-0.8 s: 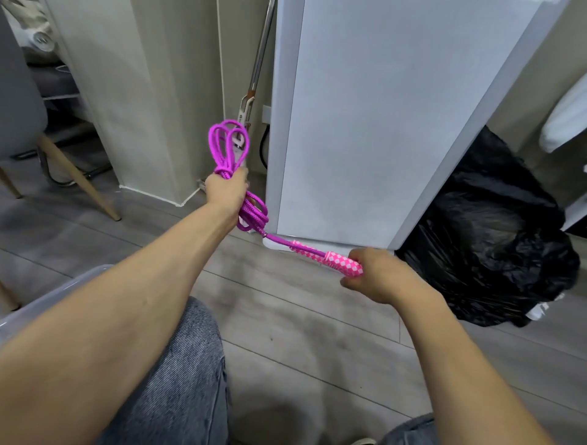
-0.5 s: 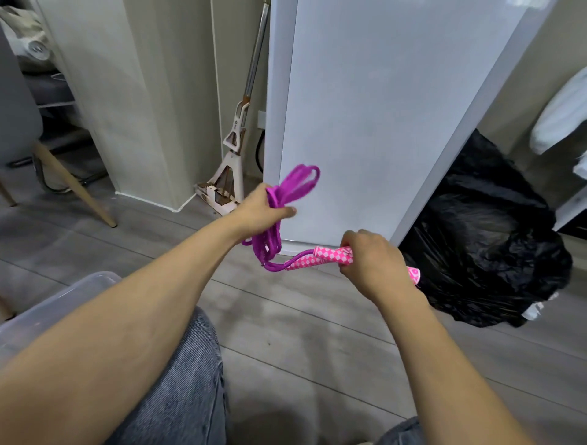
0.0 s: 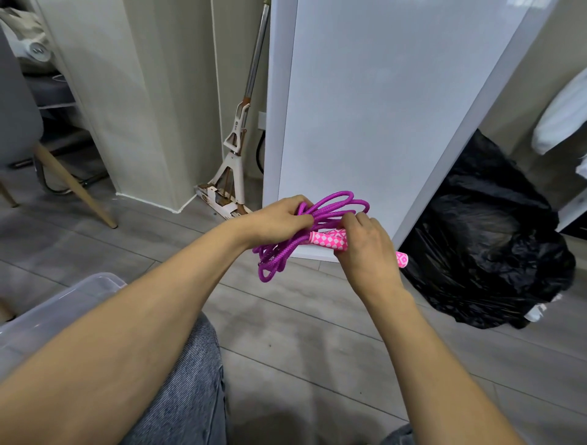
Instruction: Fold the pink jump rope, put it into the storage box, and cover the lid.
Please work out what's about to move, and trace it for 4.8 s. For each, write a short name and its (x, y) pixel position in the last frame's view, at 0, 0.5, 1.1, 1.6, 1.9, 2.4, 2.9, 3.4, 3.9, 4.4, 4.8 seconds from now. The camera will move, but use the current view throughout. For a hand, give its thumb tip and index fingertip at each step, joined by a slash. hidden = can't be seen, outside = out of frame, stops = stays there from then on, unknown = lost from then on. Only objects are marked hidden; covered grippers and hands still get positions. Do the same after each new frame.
pink jump rope: (314, 233) (315, 234) (229, 251) (165, 273) (125, 276) (97, 330) (103, 335) (108, 341) (94, 344) stops
left hand: (312, 222)/(315, 218) (315, 247)/(311, 226) (240, 269)/(232, 242) (172, 290)/(174, 262) (123, 300)/(128, 268) (98, 327)/(111, 318) (121, 338)/(130, 332) (122, 348)/(140, 325) outside outside outside
right hand: (346, 251)/(346, 231) (346, 244)/(340, 219) (258, 255)/(244, 233) (197, 269)/(181, 252) (141, 297)/(131, 259) (110, 336)/(108, 326) (130, 340)/(127, 336) (130, 337)/(126, 331) (152, 325)/(143, 314) (157, 331)/(148, 318) (153, 333)/(144, 320)

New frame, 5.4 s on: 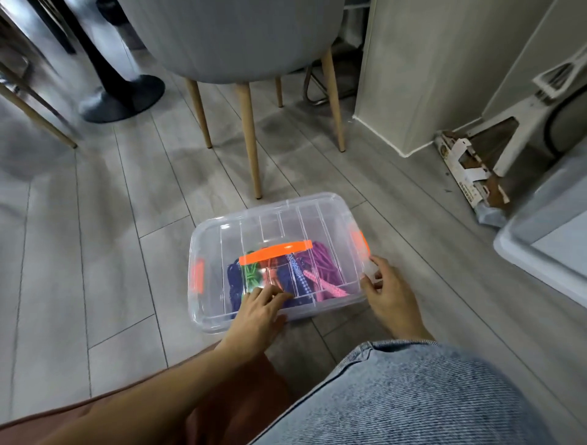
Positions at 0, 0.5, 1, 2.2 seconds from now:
pink jump rope: (323, 271) (323, 271) (389, 277) outside
clear plastic storage box with orange latches: (280, 268) (280, 267) (351, 259) outside
clear lid with orange handle: (277, 254) (278, 255) (353, 246) outside
left hand: (285, 318)/(291, 296) (206, 306)/(196, 282) (278, 269)/(271, 246) (535, 318)/(512, 302)
right hand: (360, 277)/(368, 258) (364, 272)/(363, 249) (447, 291)/(448, 268) outside

